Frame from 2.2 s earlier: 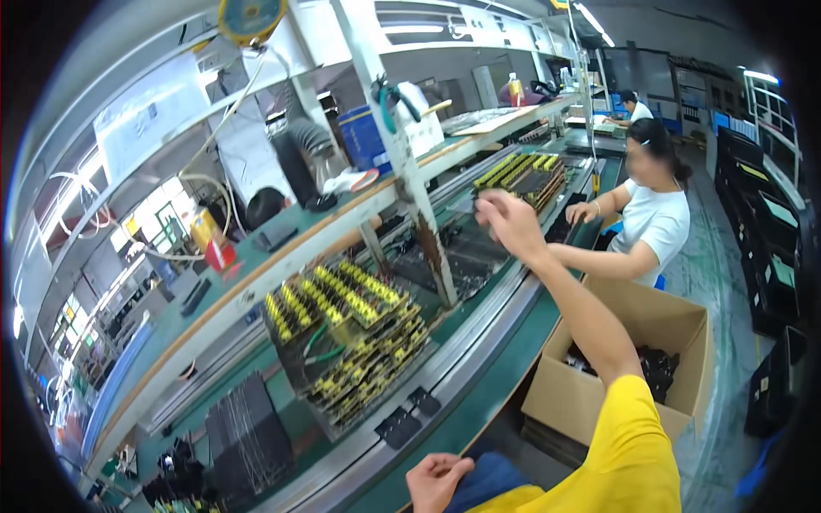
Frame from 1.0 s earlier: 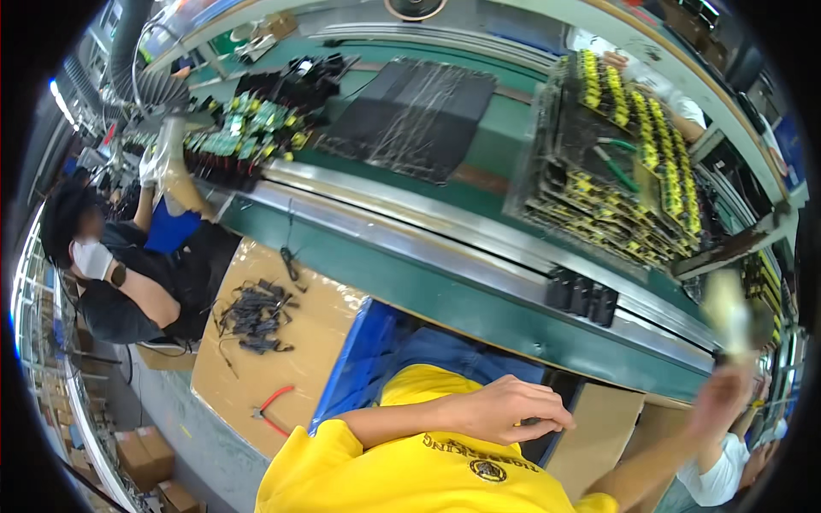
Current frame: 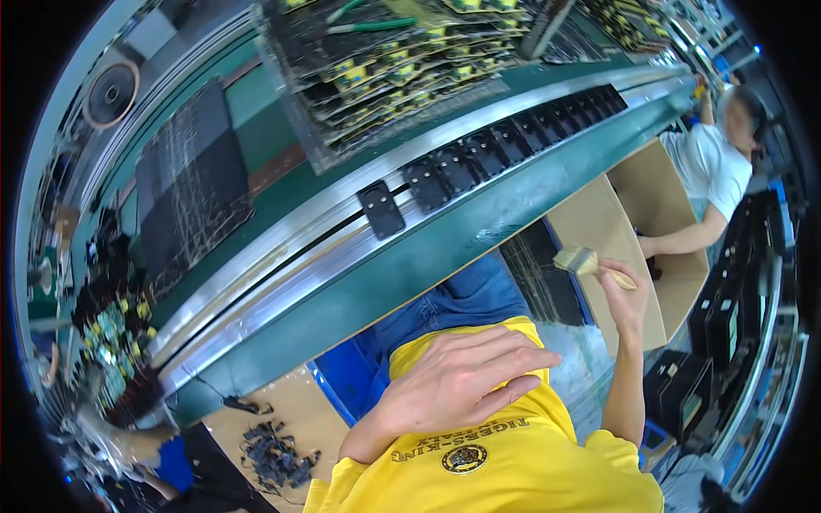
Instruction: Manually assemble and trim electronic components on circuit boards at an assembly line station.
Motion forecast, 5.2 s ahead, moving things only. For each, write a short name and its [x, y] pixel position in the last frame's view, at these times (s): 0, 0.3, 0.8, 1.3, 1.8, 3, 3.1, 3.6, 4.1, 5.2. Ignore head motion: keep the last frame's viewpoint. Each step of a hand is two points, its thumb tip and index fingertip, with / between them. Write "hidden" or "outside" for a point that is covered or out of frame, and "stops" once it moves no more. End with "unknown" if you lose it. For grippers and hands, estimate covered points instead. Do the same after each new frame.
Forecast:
wooden-handled paint brush: [590, 264] [463, 277] [595, 287] [652, 123] [575, 180] [572, 293] [487, 282] [368, 293] [704, 193] hidden
left hand: [530, 380]/[555, 358] [537, 383]/[560, 365] [536, 351]/[554, 334] [517, 314]/[536, 298] [531, 330]/[549, 318] [548, 381]/[562, 371] [555, 384]/[567, 376] [551, 383]/[561, 378] [532, 273]/[571, 247] [550, 190]/[560, 166]
right hand: [602, 276]/[600, 267] [481, 290]/[478, 276] [603, 292]/[602, 287] [654, 132]/[651, 122] [582, 215]/[575, 201] [589, 307]/[587, 295] [513, 294]/[508, 276] [390, 302]/[385, 286] [710, 224]/[711, 217] unknown

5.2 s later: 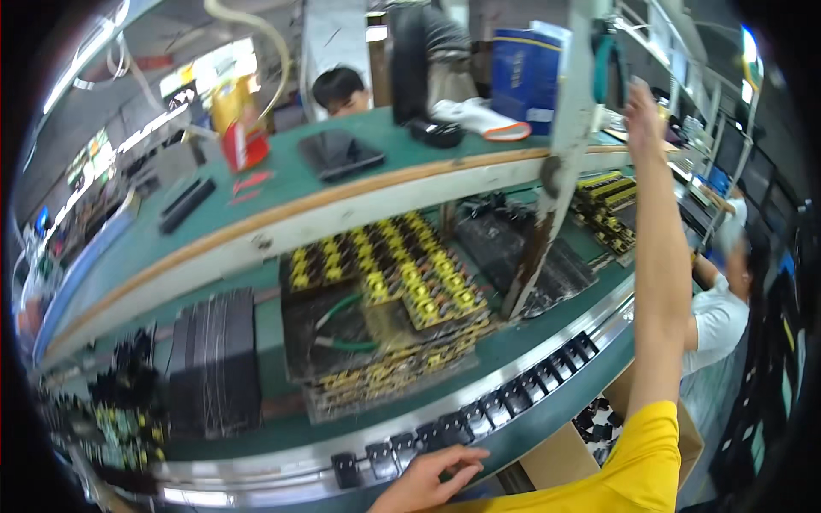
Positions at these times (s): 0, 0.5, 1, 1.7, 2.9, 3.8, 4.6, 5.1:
green-handled cutting pliers: [340, 331] [340, 331] [315, 328] [487, 487] [533, 490] [425, 457] [444, 467] [426, 484]
small circuit board with wires: hidden hidden hidden hidden [353, 267] [352, 470] [305, 487] [306, 470]
left hand: [476, 470]/[490, 450] [405, 510]/[416, 495] [391, 506]/[396, 494] outside [377, 285]/[371, 266] [362, 479]/[348, 437] [329, 484]/[326, 482] [325, 471]/[324, 467]
right hand: [635, 79]/[626, 87] [373, 346]/[345, 281] [342, 330]/[346, 298] [500, 452]/[477, 437] [534, 457]/[525, 464] [382, 471]/[378, 461] [405, 477]/[406, 465] [399, 483]/[401, 471]

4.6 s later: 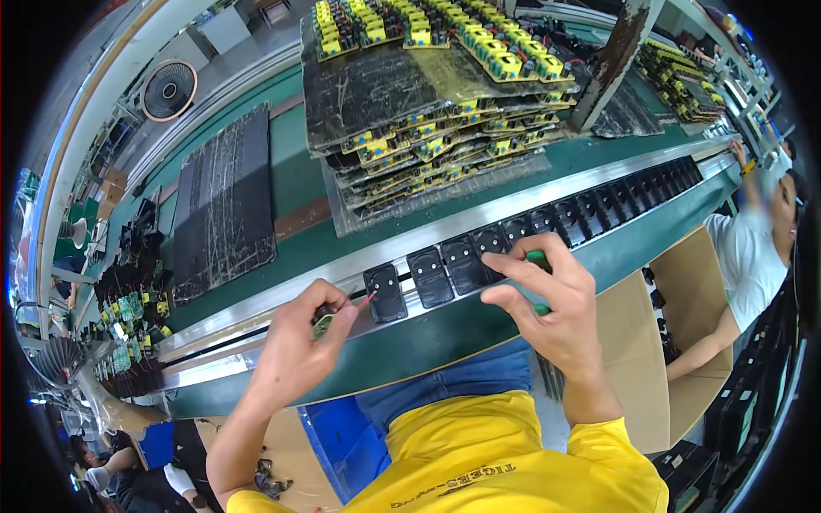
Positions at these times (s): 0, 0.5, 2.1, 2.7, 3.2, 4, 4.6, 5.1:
green-handled cutting pliers: [539, 280] [496, 314] hidden [480, 269] [418, 242] [459, 309] stops
small circuit board with wires: [325, 322] [335, 293] [359, 272] [357, 282] [365, 285] [367, 284] [372, 281] [373, 279]
black plastic adapter housing: [385, 292] [385, 292] hidden [405, 287] stops
left hand: [360, 314]/[355, 311] [354, 295]/[353, 289] [370, 281]/[370, 274] [371, 286]/[378, 280] [376, 284]/[385, 280] [386, 283]/[387, 279] [389, 276]/[389, 274] [382, 278]/[383, 274]
right hand: [475, 298]/[479, 276] [459, 311]/[464, 291] unknown

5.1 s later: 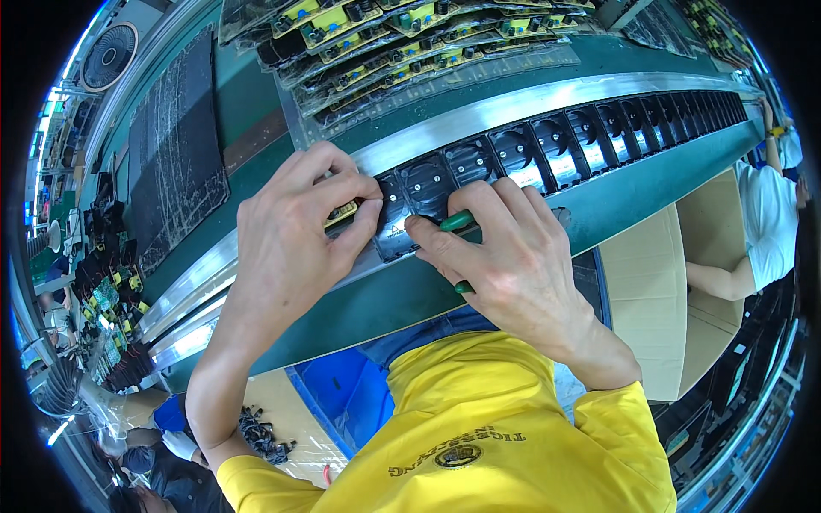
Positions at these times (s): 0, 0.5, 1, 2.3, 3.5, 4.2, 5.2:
green-handled cutting pliers: [462, 244] [498, 225] [392, 139] [544, 239] [616, 153] [595, 200] [488, 229]
small circuit board with wires: [340, 214] [358, 218] hidden [228, 222] stops
small circuit board with wires: hidden hidden hidden hidden [413, 184] [366, 273] [347, 182]
black plastic adapter housing: [394, 215] [396, 222] [396, 222] [260, 280] hidden [246, 271] [246, 271]
black plastic adapter housing: [430, 189] hidden hidden [436, 199] [483, 237] [483, 237] [427, 198]
left hand: [357, 206]/[358, 200] [369, 210]/[369, 208] [376, 208]/[374, 201] [239, 256]/[247, 206] [427, 240]/[499, 105] [431, 236]/[424, 233] [384, 186]/[377, 184]
right hand: [442, 241]/[423, 228] [395, 239]/[378, 190] [406, 61]/[350, 106] [484, 246]/[484, 212] [492, 195]/[477, 179] [495, 241]/[502, 195] [459, 233]/[456, 213]

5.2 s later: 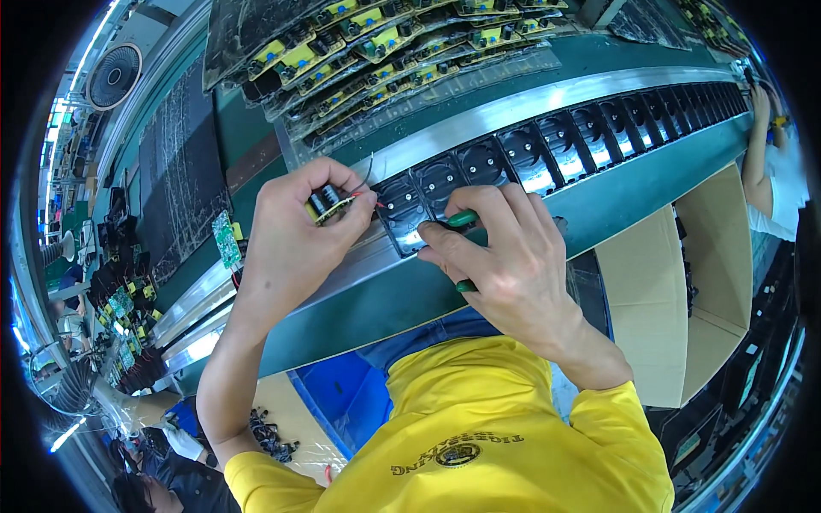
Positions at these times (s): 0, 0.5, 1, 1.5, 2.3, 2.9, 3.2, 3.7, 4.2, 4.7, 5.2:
green-handled cutting pliers: [464, 241] [466, 241] [467, 239] [503, 171] [408, 163] [473, 237] [476, 237] [475, 237] [484, 193] [407, 150] [461, 243]
small circuit board with wires: [330, 203] [331, 203] [344, 205] [337, 220] [342, 222] [362, 230] [365, 222] [376, 221] [378, 225] [376, 220] [376, 218]
left hand: [364, 204]/[357, 203] [365, 205]/[358, 202] [371, 208]/[365, 203] [365, 215]/[370, 208] [367, 209]/[376, 205] [376, 214]/[379, 206] [378, 203]/[381, 199] [384, 200]/[387, 193] [389, 208]/[388, 206] [392, 207]/[391, 203] [379, 217]/[388, 186]
right hand: [438, 246]/[431, 227] [439, 246]/[432, 231] [440, 246]/[433, 230] [483, 109]/[419, 125] [420, 79]/[369, 90] [453, 237]/[437, 223] [453, 238]/[437, 226] [454, 239]/[439, 228] [418, 185]/[379, 143] [420, 79]/[378, 119] [423, 258]/[414, 235]

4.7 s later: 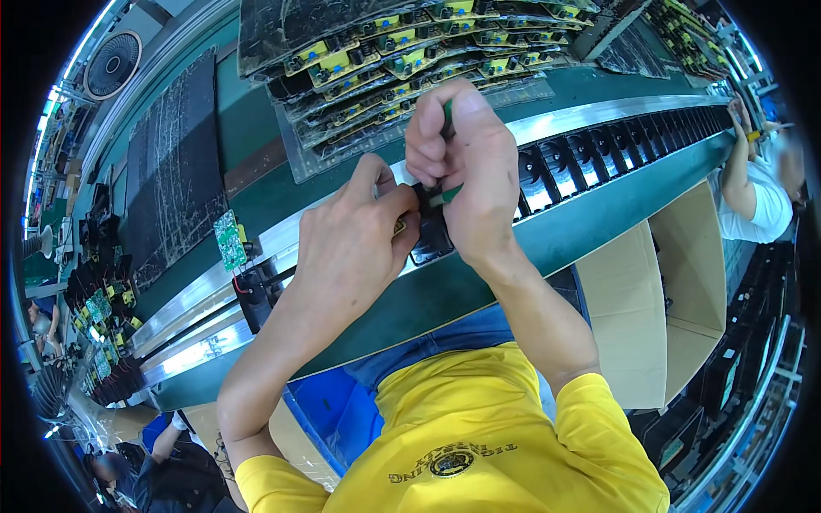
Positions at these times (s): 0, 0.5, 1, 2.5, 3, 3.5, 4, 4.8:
green-handled cutting pliers: [440, 160] [478, 249] [618, 177] [626, 172] [588, 110] [563, 162] [563, 183] [669, 230]
small circuit board with wires: [399, 226] [402, 223] [324, 171] [209, 262] stops
small circuit board with wires: hidden hidden hidden outside [430, 137] [400, 267] [393, 259] [407, 276]
black plastic adapter housing: [430, 232] [422, 231] [346, 262] [242, 317] stops
left hand: [401, 218]/[399, 215] [389, 227]/[398, 197] [339, 246]/[356, 216] [394, 12]/outside [495, 147]/[466, 56] [447, 215]/[421, 196] [451, 227]/[427, 209] [474, 257]/[475, 239]
right hand: [459, 99]/[415, 130] [442, 263]/[435, 241] [576, 174]/[585, 152] [584, 168]/[592, 146] [500, 114]/[503, 65] [468, 181]/[467, 158] [470, 204]/[464, 151] [751, 202]/[686, 107]

